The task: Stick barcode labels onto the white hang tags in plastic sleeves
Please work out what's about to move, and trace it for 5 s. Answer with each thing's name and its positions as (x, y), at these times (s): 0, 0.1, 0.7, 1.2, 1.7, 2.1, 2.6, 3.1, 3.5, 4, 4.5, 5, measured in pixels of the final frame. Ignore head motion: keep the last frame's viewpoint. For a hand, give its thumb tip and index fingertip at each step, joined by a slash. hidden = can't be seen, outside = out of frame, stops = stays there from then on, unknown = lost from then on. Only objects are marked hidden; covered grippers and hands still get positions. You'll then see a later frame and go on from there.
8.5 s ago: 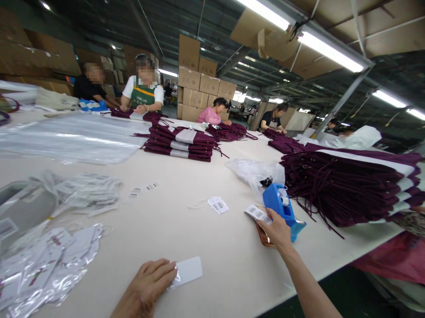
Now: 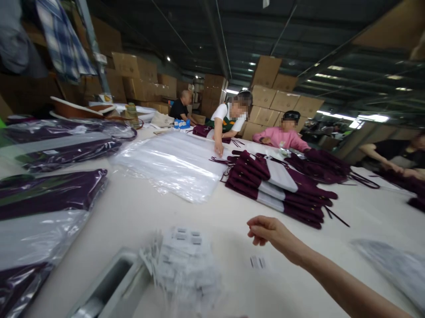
right hand: (248, 227)/(247, 226) (283, 272)/(277, 269) outside unknown

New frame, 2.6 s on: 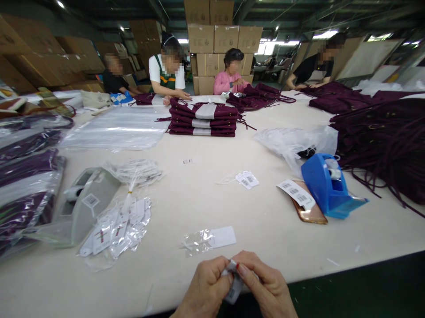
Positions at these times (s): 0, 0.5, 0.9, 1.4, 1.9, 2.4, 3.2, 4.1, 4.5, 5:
white hang tag in plastic sleeve: (217, 238) (217, 238) (217, 238) (217, 238) (217, 237) (218, 237) (219, 232) (209, 238) (209, 238) (198, 243)
short barcode label backing sheet: (232, 278) (263, 237) (265, 220) stops
single barcode sticker: hidden (293, 236) (278, 252) (235, 250) (229, 238) (229, 238) hidden hidden (214, 239) (199, 244)
left hand: (237, 274)/(236, 283) (267, 239)/(267, 236) (270, 235)/(267, 249) (224, 245)/(224, 252) (211, 244)/(216, 248) (212, 246)/(219, 245) (218, 245)/(219, 244) (202, 246)/(203, 231) (205, 248)/(204, 231) (195, 248)/(193, 238)
right hand: (240, 268)/(230, 272) (300, 237)/(306, 224) (283, 256)/(292, 239) (239, 241)/(237, 245) (226, 230)/(229, 239) (224, 231)/(225, 239) (221, 249)/(219, 237) (219, 244)/(214, 233) (220, 241)/(221, 228) (219, 242)/(215, 230)

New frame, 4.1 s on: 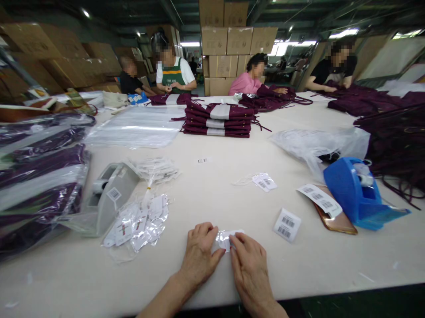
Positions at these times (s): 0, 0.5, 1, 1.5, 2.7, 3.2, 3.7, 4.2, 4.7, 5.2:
white hang tag in plastic sleeve: (226, 239) (226, 240) (215, 244) (222, 241) (278, 179) stops
white hang tag in plastic sleeve: hidden hidden hidden hidden hidden hidden (169, 202) (237, 268) (241, 248) (245, 245)
single barcode sticker: hidden (229, 240) (214, 244) hidden (277, 179) stops
left hand: (219, 247)/(220, 232) (222, 250)/(221, 231) (213, 249)/(210, 239) (219, 246)/(220, 235) unknown
right hand: (239, 247)/(233, 235) (240, 244)/(239, 231) (238, 245)/(233, 231) (228, 245)/(224, 240) (266, 242)/(260, 234) unknown

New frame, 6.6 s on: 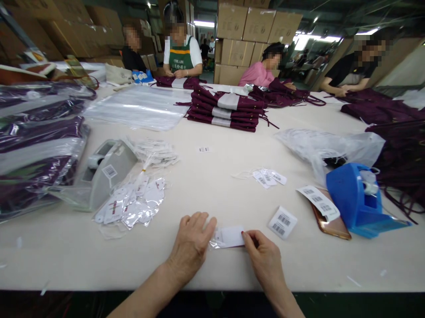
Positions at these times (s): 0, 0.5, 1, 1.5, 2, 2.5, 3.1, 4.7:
short barcode label backing sheet: (282, 223) (280, 222) (255, 244) (255, 253) (258, 255) (272, 242) (288, 293) (267, 266)
left hand: (209, 234)/(214, 229) (213, 241)/(225, 241) (259, 256)/(255, 258) (259, 259)/(256, 269) (264, 257)/(257, 268) (271, 257)/(280, 263) (284, 302)/(278, 295) (275, 276)/(272, 282)
right hand: (241, 231)/(241, 242) (287, 223)/(301, 215) (261, 255)/(265, 230) (264, 263)/(259, 251) (270, 259)/(261, 252) (287, 260)/(287, 245) (295, 266)/(282, 258) (292, 254)/(279, 253)

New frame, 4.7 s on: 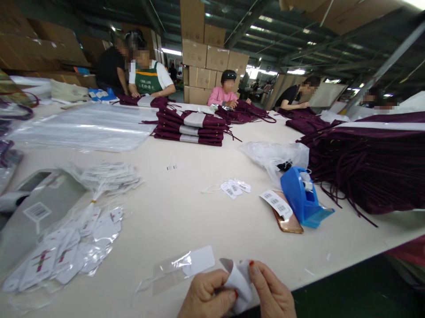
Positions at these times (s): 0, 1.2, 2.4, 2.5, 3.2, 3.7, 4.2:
short barcode label backing sheet: (237, 282) (237, 227) stops
single barcode sticker: hidden (241, 300) (201, 261) stops
left hand: (239, 292)/(239, 300) (237, 275)/(232, 283) (186, 273)/(194, 276) (186, 272)/(193, 276) (189, 277)/(198, 267) (187, 276)/(197, 271) (179, 277)/(178, 251)
right hand: (255, 263)/(246, 264) (254, 291)/(240, 248) (203, 253)/(209, 261) (202, 253)/(208, 261) (205, 254)/(209, 261) (205, 275)/(203, 252) (210, 275)/(211, 251)

